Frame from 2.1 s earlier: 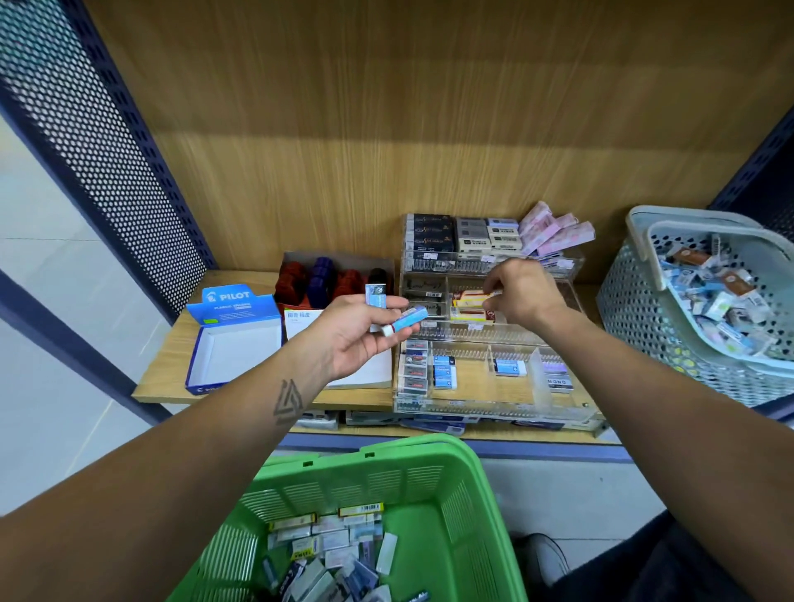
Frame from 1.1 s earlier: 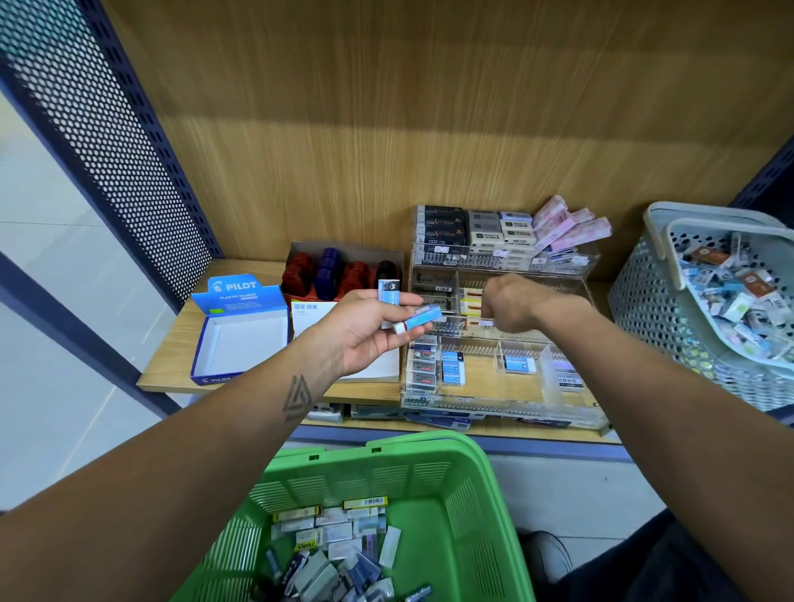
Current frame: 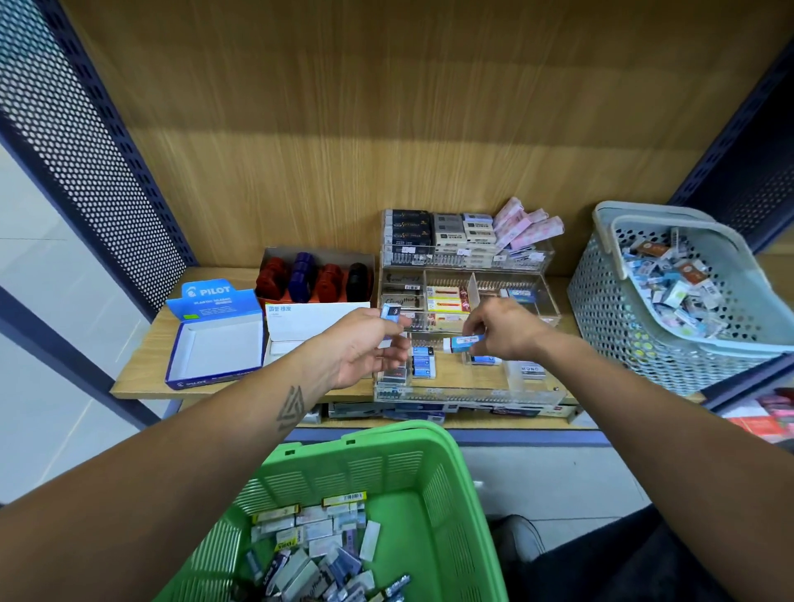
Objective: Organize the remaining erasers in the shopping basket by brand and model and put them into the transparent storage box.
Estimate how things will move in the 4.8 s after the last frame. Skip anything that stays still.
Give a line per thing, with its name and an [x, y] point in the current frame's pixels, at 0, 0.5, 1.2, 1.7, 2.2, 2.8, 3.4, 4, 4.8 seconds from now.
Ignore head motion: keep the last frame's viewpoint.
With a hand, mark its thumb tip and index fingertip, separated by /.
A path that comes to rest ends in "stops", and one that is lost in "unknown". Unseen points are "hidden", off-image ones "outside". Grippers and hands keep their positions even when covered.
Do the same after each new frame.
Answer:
slim light blue eraser: [463, 343] [474, 346] [496, 291] hidden hidden hidden [518, 306] stops
blue eraser with black end: [391, 313] [400, 325] [406, 331] [416, 332] [417, 328] [483, 341] [481, 359] [484, 358] [488, 356]
left hand: [399, 333]/[407, 327] [407, 347]/[400, 333] [406, 332]/[419, 340] [418, 332]/[425, 335] [411, 339]/[418, 333] [429, 348]/[427, 337] [413, 379]/[409, 352] [405, 377]/[406, 351] [282, 558]/[284, 527]
right hand: [471, 349]/[466, 332] [499, 346]/[489, 348] [515, 296]/[514, 290] [537, 300]/[528, 293] [510, 295]/[502, 290] [491, 346]/[487, 332] [500, 359]/[486, 352] [478, 337]/[466, 328] [350, 531]/[357, 513]

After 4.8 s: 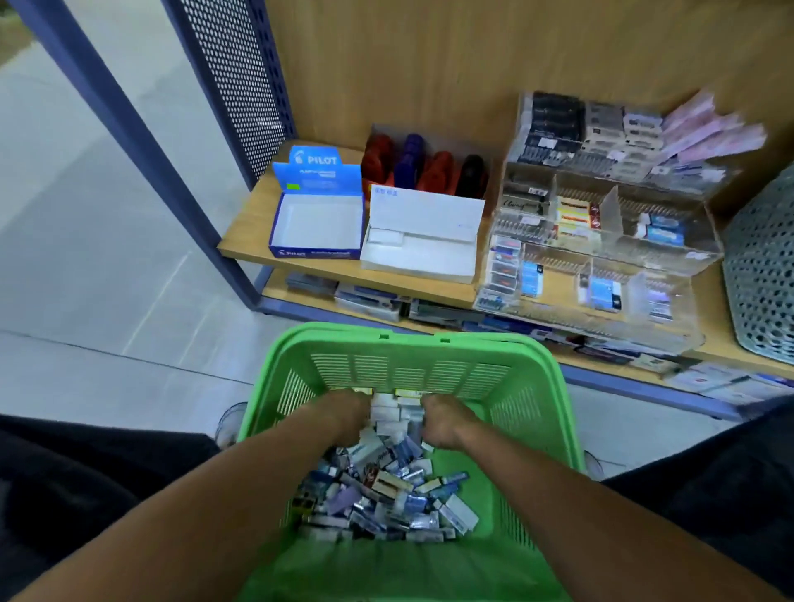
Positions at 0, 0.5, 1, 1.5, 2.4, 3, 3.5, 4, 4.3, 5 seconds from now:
yellow and red eraser: [392, 482] [392, 482] [392, 482] [392, 482] [392, 482] [394, 492] [353, 406] [398, 445] [390, 442] [378, 442]
yellow and red eraser: [412, 393] [427, 407] [413, 394] [414, 395] [396, 424] hidden hidden hidden hidden hidden
yellow and red eraser: [350, 394] [350, 394] [364, 392] [368, 392] [376, 447] hidden hidden hidden hidden hidden
left hand: [356, 432]/[357, 408] [373, 427]/[345, 416] [380, 405]/[352, 402] [373, 388]/[358, 395] [404, 429]/[394, 418] [348, 455]/[348, 433] [359, 438]/[350, 421] [390, 466]/[385, 441] [396, 459]/[386, 444] [371, 487]/[373, 462]
right hand: [419, 426]/[426, 412] [414, 428]/[431, 418] [420, 418]/[425, 404] [414, 395]/[432, 400] [399, 431]/[393, 409] [389, 484]/[387, 471] [414, 442]/[408, 429] [403, 486]/[418, 471] [402, 481]/[406, 453] [397, 492]/[402, 468]

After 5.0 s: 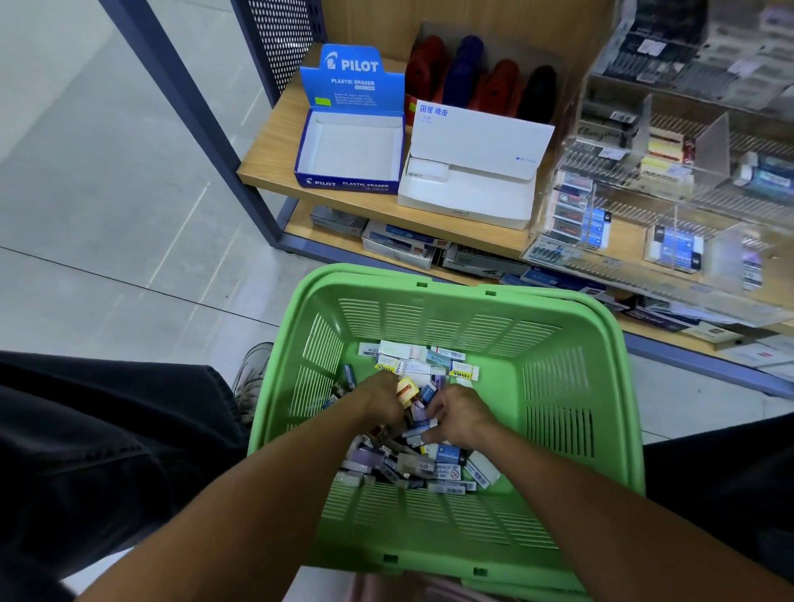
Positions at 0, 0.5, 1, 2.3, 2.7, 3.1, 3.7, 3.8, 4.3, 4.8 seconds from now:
yellow and red eraser: [407, 391] [425, 318] [450, 177] [259, 116] [265, 114] [262, 102] [441, 120] [451, 125] [540, 152] [599, 168]
yellow and red eraser: hidden [395, 355] [432, 211] hidden hidden hidden [422, 189] [433, 196] [519, 219] [575, 233]
yellow and red eraser: hidden hidden hidden hidden hidden hidden [422, 113] [431, 120] [517, 145] [577, 159]
blue and white eraser with black end: [422, 429] [463, 371] [513, 154] [352, 146] [341, 137] [338, 129] [347, 134] stops
lilac and white eraser: hidden hidden hidden hidden hidden hidden [506, 135] [525, 142] [626, 192] [677, 214]
dark gray eraser: hidden [421, 374] [480, 195] hidden hidden hidden [459, 188] [469, 192] [559, 212] [618, 228]
left hand: [397, 433]/[400, 410] [434, 364]/[426, 338] [520, 129]/[536, 164] [301, 131]/[278, 135] [305, 129]/[279, 132] [302, 114]/[280, 118] [479, 153]/[480, 146] [492, 155]/[486, 155] [571, 218]/[557, 184] [632, 224]/[610, 192]
right hand: [423, 440]/[428, 417] [482, 384]/[461, 354] [538, 196]/[540, 143] [345, 149]/[365, 134] [367, 160]/[356, 148] [368, 158]/[345, 130] [481, 186]/[489, 139] [506, 178]/[512, 139] [603, 229]/[615, 183] [643, 243]/[658, 207]

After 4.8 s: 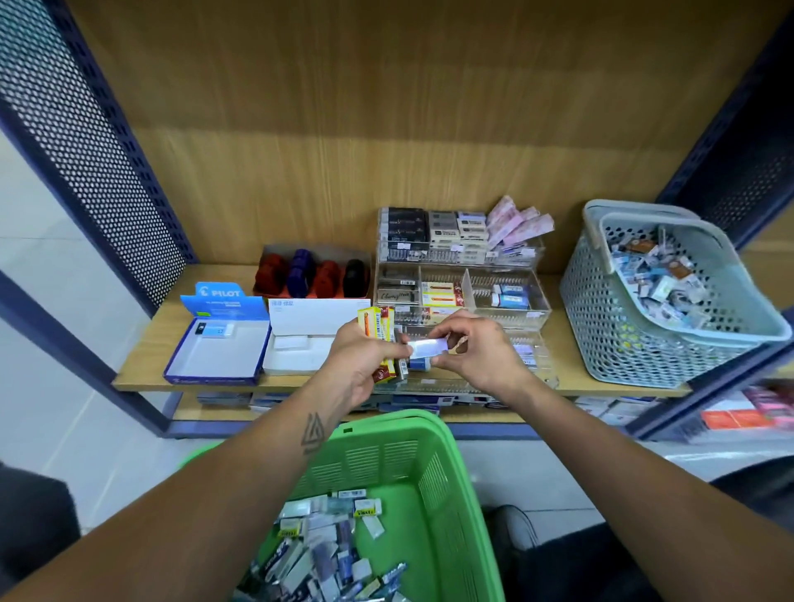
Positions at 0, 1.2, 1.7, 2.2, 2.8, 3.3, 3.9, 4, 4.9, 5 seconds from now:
yellow and red eraser: [383, 325] [426, 343] [424, 342] [380, 327] [356, 308] [363, 320] [420, 301] [445, 275] [434, 285] hidden
yellow and red eraser: [385, 370] [426, 385] [423, 387] [392, 364] [364, 348] [357, 358] [374, 351] [372, 351] [385, 339] [378, 336]
yellow and red eraser: [368, 323] [409, 340] [408, 341] [365, 327] [338, 312] [340, 316] [360, 308] [359, 309] [360, 312] [350, 308]
lilac and white eraser: [428, 348] [520, 350] hidden hidden hidden hidden [518, 349] stops
dark gray eraser: [403, 362] [447, 379] [446, 377] [419, 344] [401, 292] [391, 286] [399, 286] stops
left hand: [414, 356]/[400, 336] [444, 370]/[445, 365] [441, 367]/[445, 362] [403, 343]/[402, 338] [373, 325]/[368, 322] [373, 333]/[376, 323] [396, 327]/[397, 328] [394, 326]/[394, 328] [386, 341]/[391, 318] [381, 336]/[383, 315]
right hand: [430, 365]/[430, 340] [538, 367]/[528, 358] [494, 334]/[485, 332] [420, 366]/[409, 336] [408, 295]/[406, 286] [397, 287]/[390, 284] [434, 305]/[443, 285] [451, 282]/[470, 268] [441, 280]/[449, 279] [419, 280]/[418, 280]

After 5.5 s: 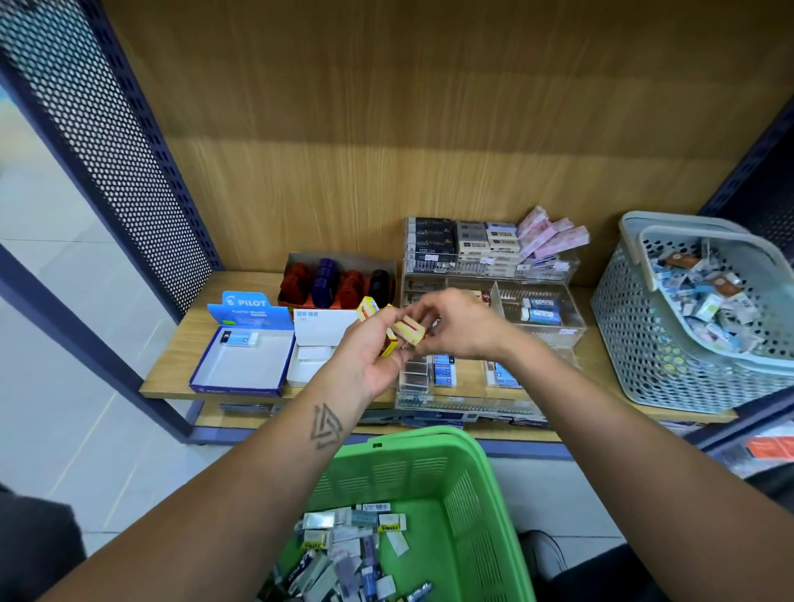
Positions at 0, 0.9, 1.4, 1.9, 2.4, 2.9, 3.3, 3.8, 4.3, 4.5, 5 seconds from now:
yellow and red eraser: [407, 328] [462, 307] hidden hidden hidden [469, 306] stops
yellow and red eraser: [370, 312] [412, 333] [431, 295] [469, 318] stops
left hand: [408, 317]/[414, 315] [413, 321]/[413, 318] [425, 308]/[417, 303] [426, 348]/[423, 307] [420, 355]/[423, 309] [344, 482]/[342, 492] [299, 576]/[293, 522] [330, 585]/[300, 521] [335, 570]/[308, 532] [335, 569]/[324, 552] [341, 548]/[341, 530]
right hand: [421, 344]/[418, 321] [454, 299]/[451, 298] [446, 313]/[450, 291] [479, 319]/[478, 312] [481, 313]/[462, 316] [382, 509]/[386, 509] [371, 542]/[369, 522] [356, 553]/[374, 505] [354, 564]/[362, 545] [350, 563]/[352, 541] [335, 567]/[334, 536]

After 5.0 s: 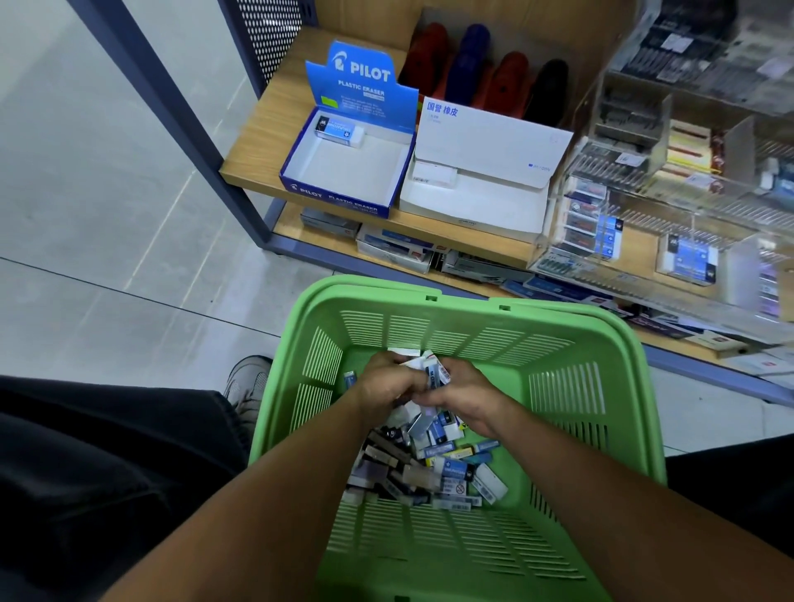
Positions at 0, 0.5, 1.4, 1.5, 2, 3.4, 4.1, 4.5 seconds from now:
handful of white and lilac erasers: [416, 379] [425, 381] [460, 305] [435, 268] [295, 184] [275, 185] [282, 172] [373, 174]
navy and white Pilot eraser: [438, 372] [452, 362] [542, 253] [524, 206] [384, 126] [341, 153] [355, 151] [485, 122]
left hand: [424, 392]/[425, 376] [459, 393]/[458, 366] [477, 303]/[476, 288] [452, 265]/[452, 248] [308, 172]/[309, 164] [292, 172]/[292, 165] [298, 164]/[293, 155] [390, 160]/[392, 146]
right hand: [414, 406]/[414, 378] [467, 396]/[441, 364] [555, 251]/[547, 230] [538, 210]/[534, 190] [395, 134]/[407, 119] [352, 166]/[361, 148] [370, 153]/[359, 126] [497, 107]/[491, 82]

